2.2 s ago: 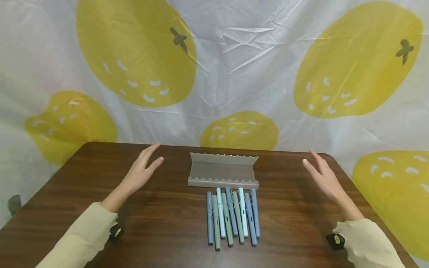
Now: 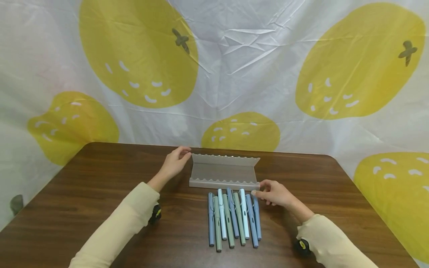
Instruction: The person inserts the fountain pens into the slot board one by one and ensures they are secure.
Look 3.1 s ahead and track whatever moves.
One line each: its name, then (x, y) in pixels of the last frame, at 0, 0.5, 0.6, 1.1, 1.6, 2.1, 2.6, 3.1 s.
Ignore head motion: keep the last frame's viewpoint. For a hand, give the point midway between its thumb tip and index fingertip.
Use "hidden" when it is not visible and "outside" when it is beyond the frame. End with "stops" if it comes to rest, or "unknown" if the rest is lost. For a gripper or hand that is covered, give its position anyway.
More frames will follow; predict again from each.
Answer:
blue-gray fountain pen: (257, 214) (258, 214) (259, 214) (265, 217) (267, 219) (270, 212) (266, 198) (265, 179)
right hand: (256, 187) (255, 190) (256, 190) (260, 190) (259, 195) (260, 187) (262, 173) (264, 157)

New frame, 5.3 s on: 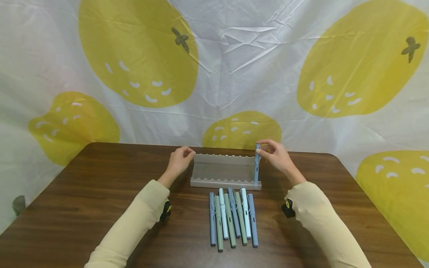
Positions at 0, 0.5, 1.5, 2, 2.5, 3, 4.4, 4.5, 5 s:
right hand: (257, 146) (256, 145) (264, 146) (262, 160) (258, 175) (254, 186) (252, 196) (252, 195) (253, 191)

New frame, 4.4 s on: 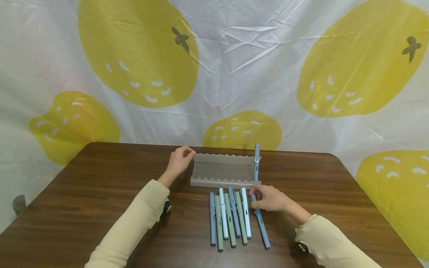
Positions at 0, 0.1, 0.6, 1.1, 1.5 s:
blue-gray fountain pen: (260, 220) (261, 221) (260, 218) (258, 206) (258, 193)
right hand: (252, 196) (252, 195) (253, 190) (255, 179) (256, 168)

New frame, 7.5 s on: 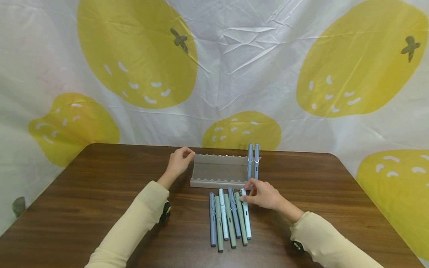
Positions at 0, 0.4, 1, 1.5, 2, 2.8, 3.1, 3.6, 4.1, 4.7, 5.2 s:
pale blue fountain pen: (246, 214) (248, 215) (252, 218) (255, 211) (252, 200) (250, 191) (251, 186) (249, 175) (246, 165) stops
right hand: (244, 190) (244, 192) (245, 194) (247, 186) (247, 176) (247, 167) (247, 162) (248, 154) (247, 145) (248, 143) (247, 148)

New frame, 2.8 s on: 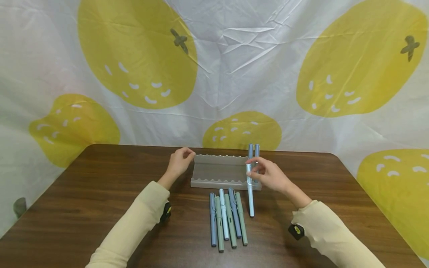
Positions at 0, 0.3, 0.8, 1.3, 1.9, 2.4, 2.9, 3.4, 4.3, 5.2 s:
pale blue fountain pen: (250, 191) (251, 185) (249, 174) (247, 165) (246, 160) (245, 164) stops
right hand: (247, 167) (248, 162) (248, 154) (247, 145) (248, 143) (247, 148) stops

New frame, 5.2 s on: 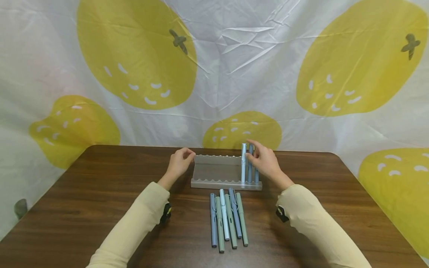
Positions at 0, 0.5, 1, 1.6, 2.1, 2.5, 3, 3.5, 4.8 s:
sage green fountain pen: (242, 219) (242, 219) (242, 219) (242, 219) (242, 219) (242, 219) (243, 219) (251, 220) (250, 208)
right hand: (246, 146) (249, 154) (247, 164) (246, 178) (243, 184) (240, 190) (238, 194) (242, 196) (246, 180)

